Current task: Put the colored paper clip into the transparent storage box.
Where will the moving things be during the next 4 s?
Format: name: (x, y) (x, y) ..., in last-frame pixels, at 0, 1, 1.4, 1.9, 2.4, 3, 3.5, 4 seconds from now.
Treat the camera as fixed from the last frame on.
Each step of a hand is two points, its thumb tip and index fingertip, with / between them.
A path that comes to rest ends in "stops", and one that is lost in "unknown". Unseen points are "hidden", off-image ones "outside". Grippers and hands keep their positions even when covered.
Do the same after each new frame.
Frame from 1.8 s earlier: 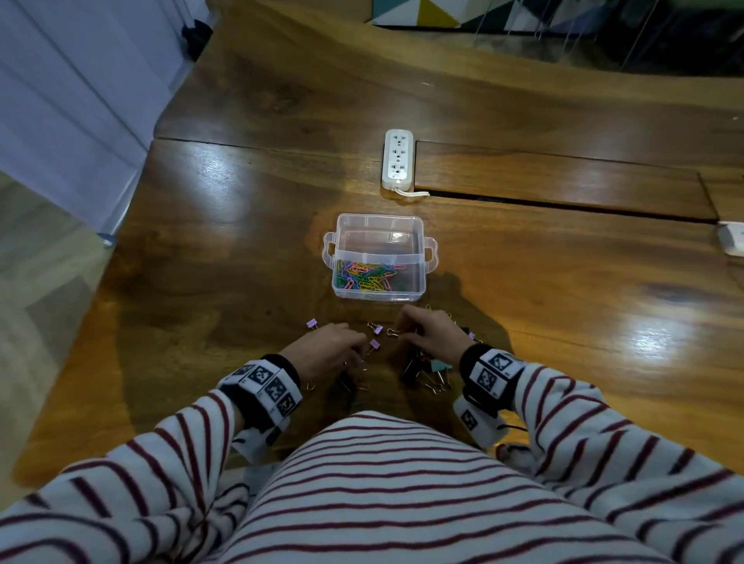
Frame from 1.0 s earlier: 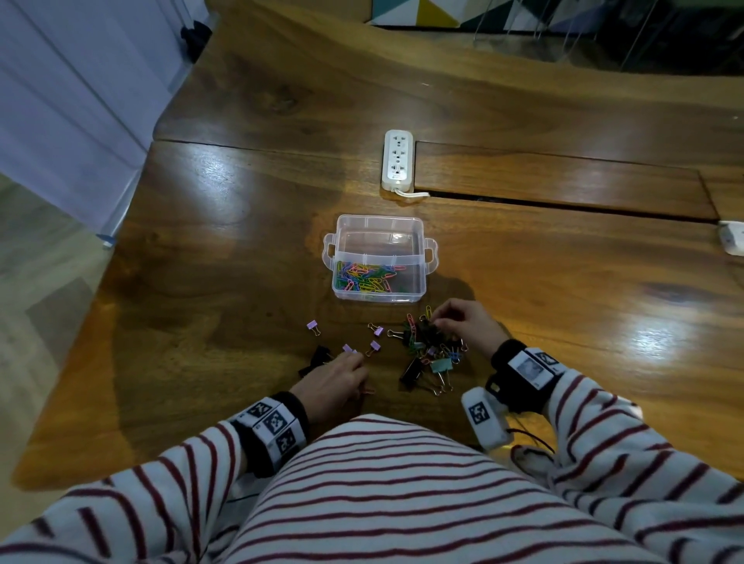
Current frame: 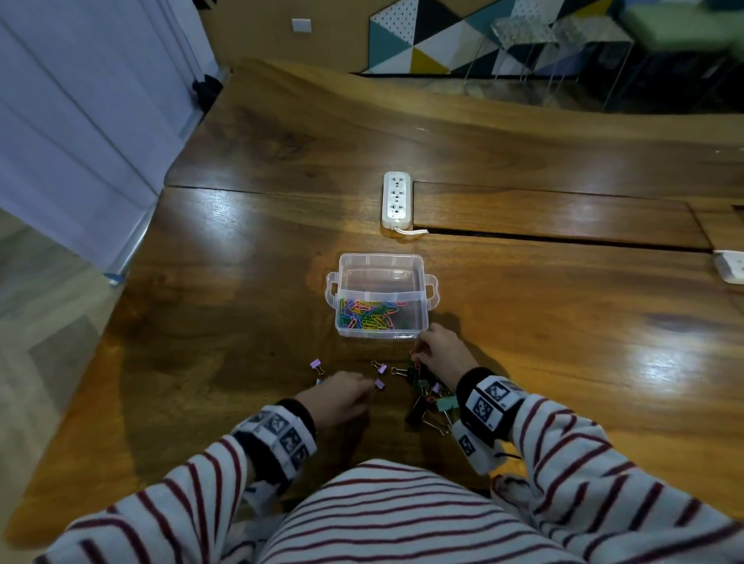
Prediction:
left hand: (370, 400)/(373, 393) (346, 440)/(364, 421) (356, 424)/(370, 408) (359, 361)/(369, 360) (408, 367)/(419, 356) (391, 371)/(393, 364) (364, 302)/(362, 305) (393, 347)/(405, 336)
right hand: (412, 354)/(416, 348) (415, 379)/(411, 340) (411, 373)/(402, 363) (425, 355)/(426, 351) (462, 360)/(466, 356) (411, 303)/(402, 295) (413, 359)/(405, 349) (429, 351)/(426, 341)

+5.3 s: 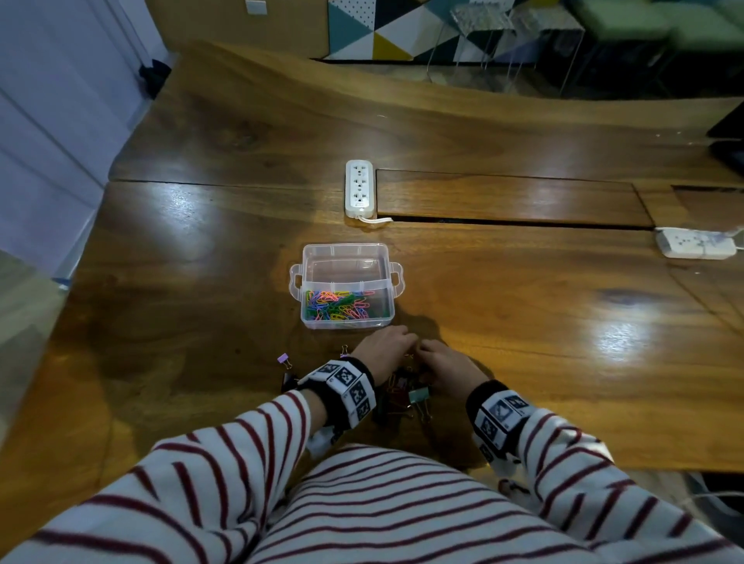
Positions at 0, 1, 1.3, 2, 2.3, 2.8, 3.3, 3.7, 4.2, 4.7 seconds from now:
left hand: (406, 351)/(415, 343) (385, 384)/(402, 363) (386, 389)/(401, 364) (366, 347)/(372, 347) (353, 323)/(359, 322) (341, 300)/(350, 296) (376, 358)/(386, 342) (380, 353)/(387, 336) (391, 367)/(398, 353) (376, 358)/(381, 343)
right hand: (421, 373)/(408, 349) (431, 311)/(429, 308) (378, 292)/(372, 285) (415, 352)/(412, 336) (414, 348)/(409, 348) (397, 294)/(397, 289) (399, 344)/(409, 322) (402, 342)/(400, 330) (438, 374)/(424, 366) (418, 380)/(406, 363)

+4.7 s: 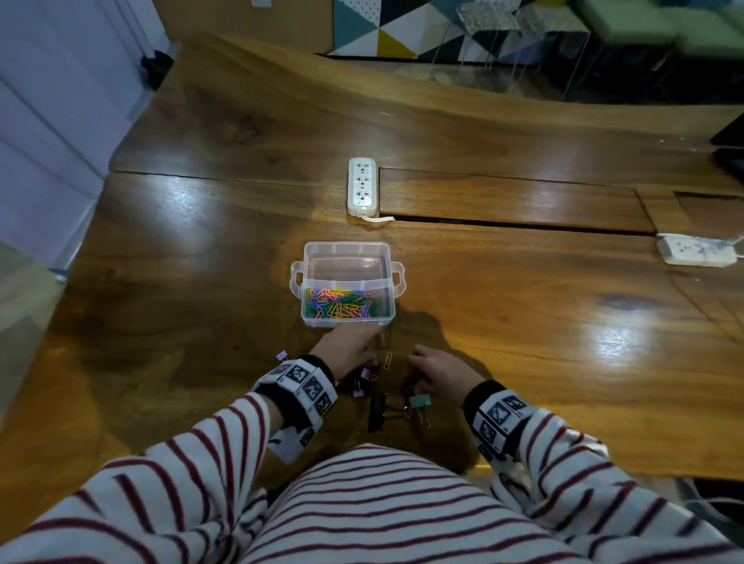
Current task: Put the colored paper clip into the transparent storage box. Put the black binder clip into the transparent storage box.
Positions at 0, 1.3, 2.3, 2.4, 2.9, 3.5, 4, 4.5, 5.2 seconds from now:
mint green binder clip: (420, 400) (420, 400) (420, 400) (420, 400) (420, 400) (379, 388) stops
large black binder clip: (377, 412) (377, 412) (377, 412) (377, 412) (377, 412) (339, 407) stops
large black binder clip: (341, 363) (341, 363) (341, 363) (341, 363) (341, 363) (319, 357) stops
black binder clip: (285, 381) (285, 381) (285, 381) (285, 381) (297, 382) (293, 383) (290, 383) (302, 376) (301, 386)
small purple binder clip: (281, 355) (281, 355) (281, 355) (281, 355) (306, 361) hidden hidden hidden hidden
small purple binder clip: hidden hidden hidden hidden (445, 358) (439, 364) (436, 369) (424, 370) (405, 372)
left hand: (375, 358)/(380, 343) (327, 292)/(335, 294) (269, 378)/(271, 331) (269, 400)/(275, 343) (308, 389)/(311, 342) (318, 392)/(340, 350) (284, 407)/(294, 355) (306, 384)/(309, 343) (308, 363)/(320, 334)
right hand: (417, 380)/(405, 363) (391, 294)/(375, 290) (397, 351)/(386, 343) (389, 321)/(382, 315) (429, 365)/(421, 333) (378, 392)/(373, 355) (433, 372)/(434, 351) (381, 368)/(374, 351) (446, 429)/(450, 431)

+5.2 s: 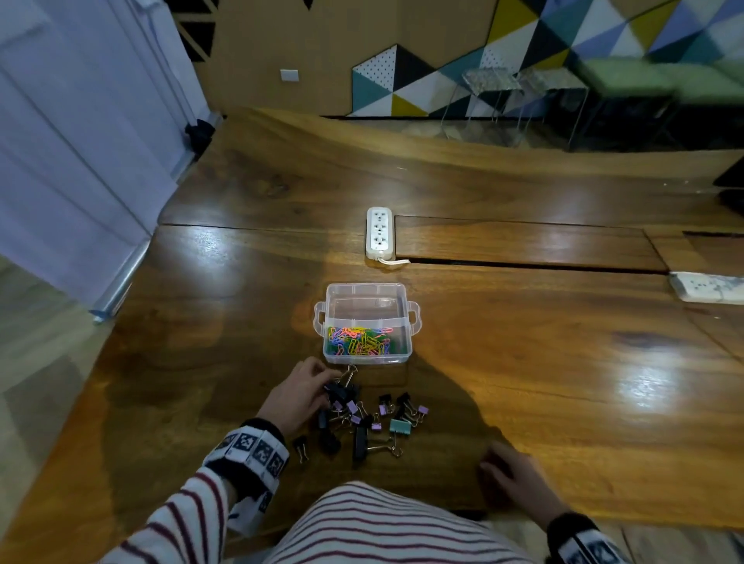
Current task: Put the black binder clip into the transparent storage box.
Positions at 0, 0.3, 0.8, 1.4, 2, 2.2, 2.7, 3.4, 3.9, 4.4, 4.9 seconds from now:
mint green binder clip: (400, 427) (400, 427) (401, 428) (423, 352) (365, 296) stops
large black binder clip: (359, 443) (359, 443) (359, 443) (359, 443) (359, 443) (359, 444) (388, 380) (381, 301) stops
large black binder clip: (336, 391) (339, 395) (340, 300) (351, 314) stops
black binder clip: (323, 419) (323, 419) (323, 419) (323, 419) (327, 420) (325, 419) (324, 425) (316, 408) (316, 322) (349, 300) (349, 300)
black binder clip: (329, 442) (329, 442) (329, 442) (329, 442) (329, 442) (329, 442) (329, 442) (329, 442) (354, 413) (375, 388) (395, 301)
left hand: (330, 398)/(341, 370) (345, 405)/(348, 376) (337, 304)/(344, 294) (300, 365)/(317, 348) (332, 423)/(330, 394) (327, 423)/(331, 394) (329, 435)/(328, 401) (329, 412)/(329, 394) (322, 333)/(323, 317) (336, 312)/(344, 291) (294, 414)/(310, 389)
right hand: (465, 467)/(470, 470) (434, 426)/(426, 413) (406, 422)/(388, 405) (424, 356)/(423, 351) (378, 324)/(370, 316) (370, 438)/(343, 422) (387, 371)/(382, 374) (381, 330)/(369, 312) (327, 459)/(310, 449) (384, 391)/(371, 384) (403, 303)/(404, 292)

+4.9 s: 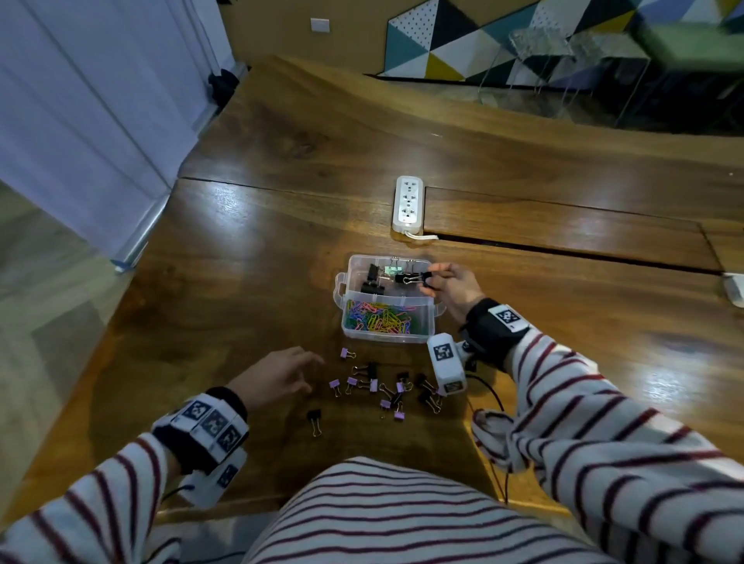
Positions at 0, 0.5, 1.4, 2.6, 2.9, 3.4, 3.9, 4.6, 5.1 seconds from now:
black binder clip: (424, 279) (402, 273) (388, 277) stops
small black binder clip: (314, 416) (313, 416) (325, 390) hidden hidden (312, 360) (308, 327) hidden hidden
small purple binder clip: hidden hidden (444, 393) hidden hidden hidden (422, 287) stops
small purple binder clip: (334, 384) (334, 384) (335, 381) hidden hidden hidden hidden (359, 266) (381, 269)
small purple binder clip: (400, 386) (400, 386) (400, 386) (400, 386) (400, 386) (400, 386) (400, 386) (406, 393) (426, 385)
left hand: (309, 385)/(326, 362) (312, 429)/(339, 380) (331, 401)/(343, 357) (339, 390)/(348, 373) (333, 390)/(335, 380) (321, 349)/(328, 345) (321, 312)/(327, 310) (366, 276)/(366, 259) (360, 347)/(371, 342)
right hand: (430, 282)/(432, 270) (426, 280)/(425, 261) (432, 401)/(437, 373) (453, 397)/(439, 364) (452, 395)/(448, 383) (408, 278)/(410, 269) (408, 365)/(389, 346) (417, 391)/(398, 371) (429, 387)/(427, 379)

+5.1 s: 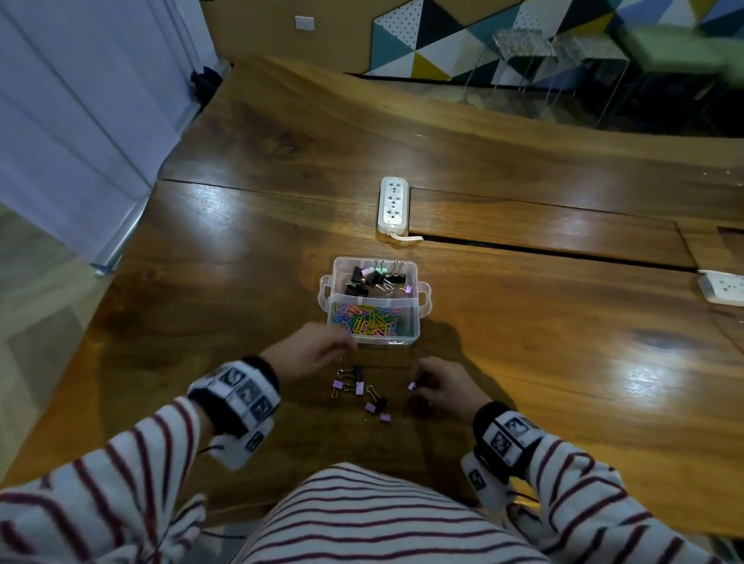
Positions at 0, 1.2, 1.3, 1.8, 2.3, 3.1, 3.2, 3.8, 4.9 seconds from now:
small purple binder clip: (412, 386) (396, 398) (400, 395) (394, 373) (392, 363) (393, 275) (386, 265) (370, 271) (370, 271)
small purple binder clip: (337, 385) hidden hidden (325, 374) (321, 373) (317, 360) (321, 355) hidden hidden
small black binder clip: (358, 373) hidden hidden (305, 370) (302, 371) (300, 360) (301, 358) hidden (338, 277)
small black binder clip: hidden (412, 393) (415, 392) (408, 375) (403, 364) (403, 277) (395, 269) hidden hidden
left hand: (345, 350)/(356, 345) (335, 382)/(352, 366) (330, 375)/(341, 367) (323, 378)/(334, 360) (319, 380)/(330, 370) (319, 371)/(328, 357) (320, 372)/(331, 354) (327, 335)/(333, 330) (307, 299)/(324, 296)
right hand: (415, 389)/(413, 380) (406, 400)/(399, 384) (404, 401)/(400, 388) (399, 379)/(389, 373) (395, 371)/(382, 374) (396, 288)/(393, 278) (391, 279)/(391, 265) (369, 407)/(367, 368) (399, 373)/(396, 372)

